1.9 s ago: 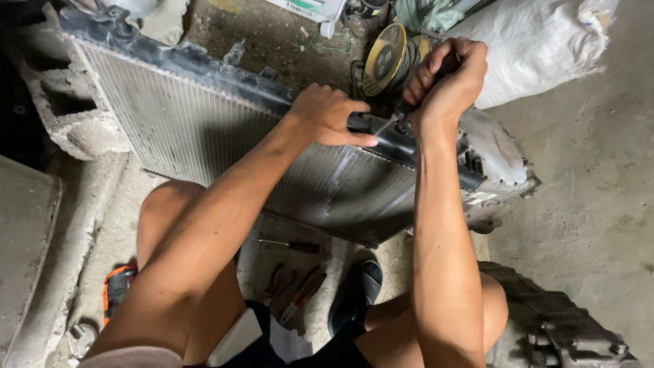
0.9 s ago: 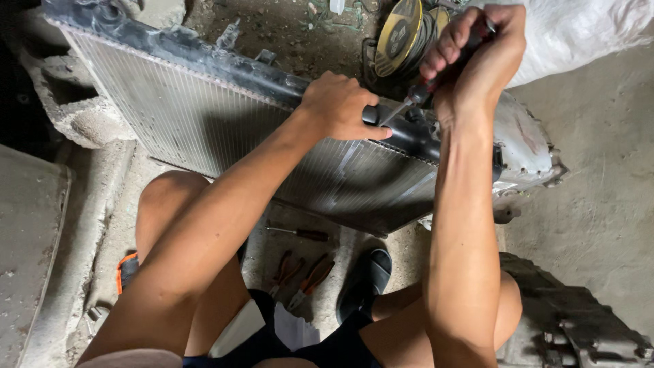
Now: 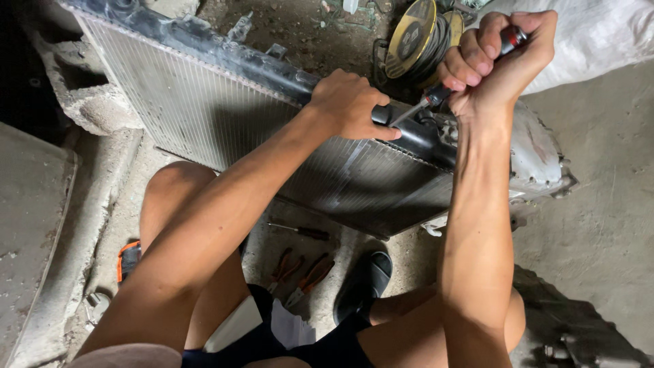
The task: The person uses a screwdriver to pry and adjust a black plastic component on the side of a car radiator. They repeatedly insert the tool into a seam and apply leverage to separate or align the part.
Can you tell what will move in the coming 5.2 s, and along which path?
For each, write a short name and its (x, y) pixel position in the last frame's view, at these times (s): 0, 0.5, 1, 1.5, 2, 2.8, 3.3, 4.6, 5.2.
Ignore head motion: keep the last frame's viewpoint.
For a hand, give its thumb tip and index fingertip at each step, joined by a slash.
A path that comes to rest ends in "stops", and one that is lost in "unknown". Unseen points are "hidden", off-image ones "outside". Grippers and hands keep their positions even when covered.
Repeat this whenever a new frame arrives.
red and black handled large screwdriver: (438, 94) (434, 92) (436, 91) (431, 92) (433, 92) (429, 90) (432, 100) (429, 82) (435, 76)
left hand: (399, 140)/(375, 115) (398, 141)/(377, 121) (398, 140)/(378, 114) (398, 144)/(374, 118) (401, 146)/(383, 110) (401, 144)/(377, 116) (393, 144)/(366, 120) (403, 139)/(377, 112) (402, 148)/(387, 121)
right hand: (527, 9)/(502, 55) outside/(492, 52) (515, 3)/(492, 52) outside/(487, 37) (494, 0)/(492, 39) (480, 4)/(487, 35) (505, 10)/(492, 52) outside/(481, 18) outside/(472, 11)

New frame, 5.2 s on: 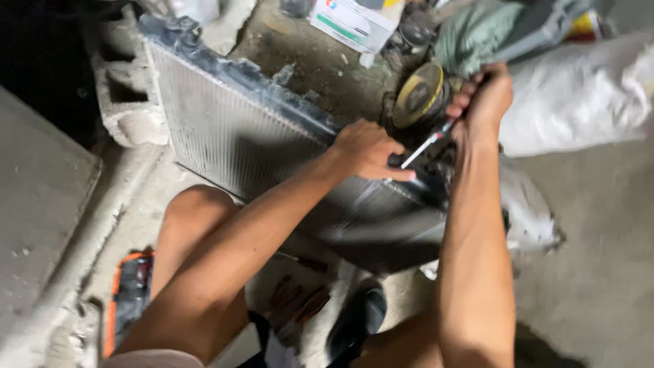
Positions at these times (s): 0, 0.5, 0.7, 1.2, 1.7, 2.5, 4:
red and black handled large screwdriver: (443, 128) (427, 162) (423, 172) (418, 175) (406, 149) (456, 183) (457, 235)
left hand: (413, 185)/(399, 160) (403, 190)/(389, 160) (398, 191)/(387, 164) (396, 193)/(385, 161) (397, 195)/(379, 160) (378, 185)/(395, 163) (405, 170)/(397, 147)
right hand: (486, 62)/(477, 80) (492, 113)/(466, 143) (466, 139)/(440, 150) (482, 143)/(453, 174) (455, 85)/(434, 113) (525, 156)/(494, 174) (465, 240)/(476, 232)

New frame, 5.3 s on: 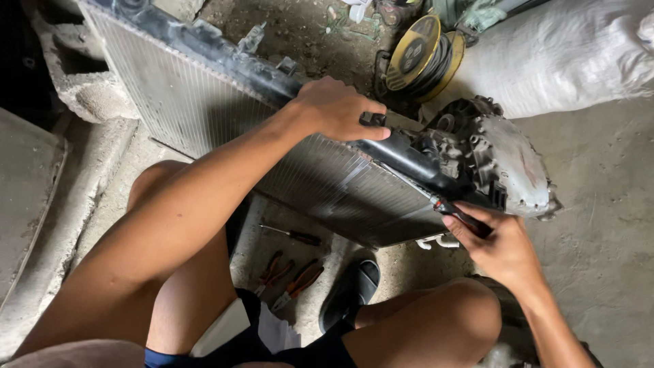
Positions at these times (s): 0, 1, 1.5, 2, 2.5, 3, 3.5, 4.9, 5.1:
red and black handled large screwdriver: (442, 205) (428, 212) (434, 215) (427, 215) (431, 215) (433, 218) (432, 216) (405, 211) (433, 219)
left hand: (386, 138)/(378, 113) (386, 159)/(335, 144) (385, 161)/(340, 144) (387, 161)/(341, 144) (388, 158)/(343, 142) (389, 160)/(345, 143) (389, 165)/(339, 145) (393, 167)/(357, 139) (393, 159)/(349, 137)
right hand: (447, 219)/(453, 204) (435, 220)/(437, 210) (440, 231)/(447, 212) (432, 228)/(438, 210) (440, 232)/(441, 209) (440, 234)/(435, 205) (447, 239)/(435, 210) (411, 223)/(404, 204) (439, 234)/(432, 209)

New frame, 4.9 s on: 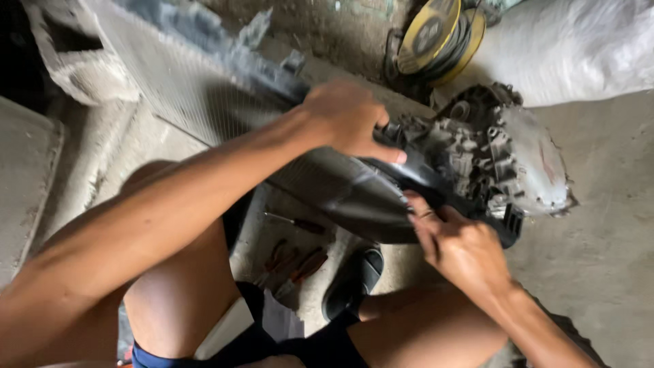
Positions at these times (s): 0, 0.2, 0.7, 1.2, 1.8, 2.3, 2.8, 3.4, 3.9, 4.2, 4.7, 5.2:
red and black handled large screwdriver: (413, 212) (442, 222) (441, 219) (446, 225) (435, 222) (462, 233) (485, 226) (445, 200) (431, 167) (419, 175) (415, 158) (415, 138)
left hand: (403, 167)/(365, 134) (403, 157)/(357, 131) (401, 158)/(350, 135) (402, 161)/(352, 138) (403, 161)/(354, 142) (402, 155)/(368, 124) (375, 153)/(371, 111) (372, 162)/(370, 121) (392, 179)/(400, 123) (394, 174)/(387, 139) (394, 171)/(380, 142) (376, 175)/(398, 133)
right hand: (419, 223)/(412, 203) (447, 237)/(441, 211) (451, 237)/(444, 215) (451, 241)/(447, 220) (437, 237)/(435, 214) (464, 249)/(465, 226) (507, 255)/(526, 239) (459, 205)/(489, 215) (514, 143)/(453, 169) (509, 165)/(448, 198) (499, 116)/(453, 158) (500, 71)/(462, 107)

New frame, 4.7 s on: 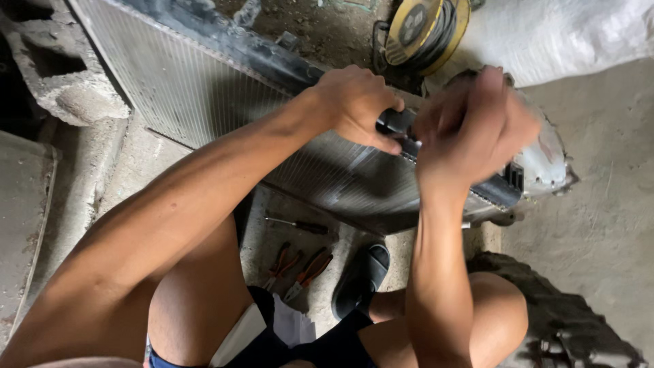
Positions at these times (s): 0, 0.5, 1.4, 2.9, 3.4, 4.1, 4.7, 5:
red and black handled large screwdriver: (417, 133) (414, 115) (429, 165) (412, 154) (414, 132) (412, 106) (421, 170) (412, 185)
car radiator with black plastic tank: (292, 123) (292, 123) (275, 134) (270, 141) (270, 136) (276, 141) stops
left hand: (394, 156)/(377, 127) (375, 162)/(395, 116) (321, 133)/(354, 109) (379, 96)/(346, 117) (373, 93)/(348, 97) (362, 104)/(336, 105) (359, 106)/(335, 117) (362, 103)/(334, 118)
right hand: (507, 73)/(458, 129) (501, 29)/(461, 75) (504, 152)/(465, 161) (474, 157)/(427, 171) (472, 108)/(431, 136) (474, 52)/(436, 81) (486, 170)/(433, 187) (454, 173)/(409, 185)

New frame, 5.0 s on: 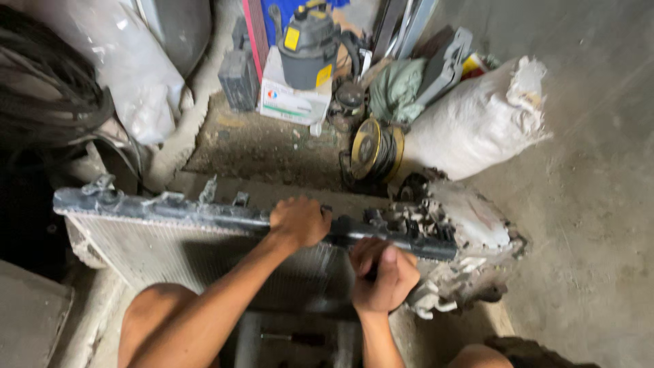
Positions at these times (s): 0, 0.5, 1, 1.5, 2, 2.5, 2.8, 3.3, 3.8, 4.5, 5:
red and black handled large screwdriver: (366, 268) (361, 264) (364, 259) (416, 259) (367, 244) (347, 220) (359, 213) (361, 223) (350, 236) (359, 202) (379, 217)
left hand: (328, 213)/(309, 229) (326, 208)/(308, 216) (326, 207)/(305, 218) (328, 221)/(306, 235) (333, 209)/(311, 229) (332, 209)/(317, 216) (336, 234)/(314, 230) (350, 245)/(316, 219) (345, 244)/(319, 213) (353, 236)/(319, 220) (355, 244)/(317, 225)
right hand: (392, 250)/(366, 269) (373, 253)/(354, 271) (387, 245)/(363, 263) (481, 249)/(446, 270) (396, 226)/(377, 250) (378, 191)/(362, 217) (392, 167)/(374, 191) (389, 176)/(372, 201) (374, 224)/(355, 241) (388, 149)/(374, 171) (416, 169)/(401, 184)

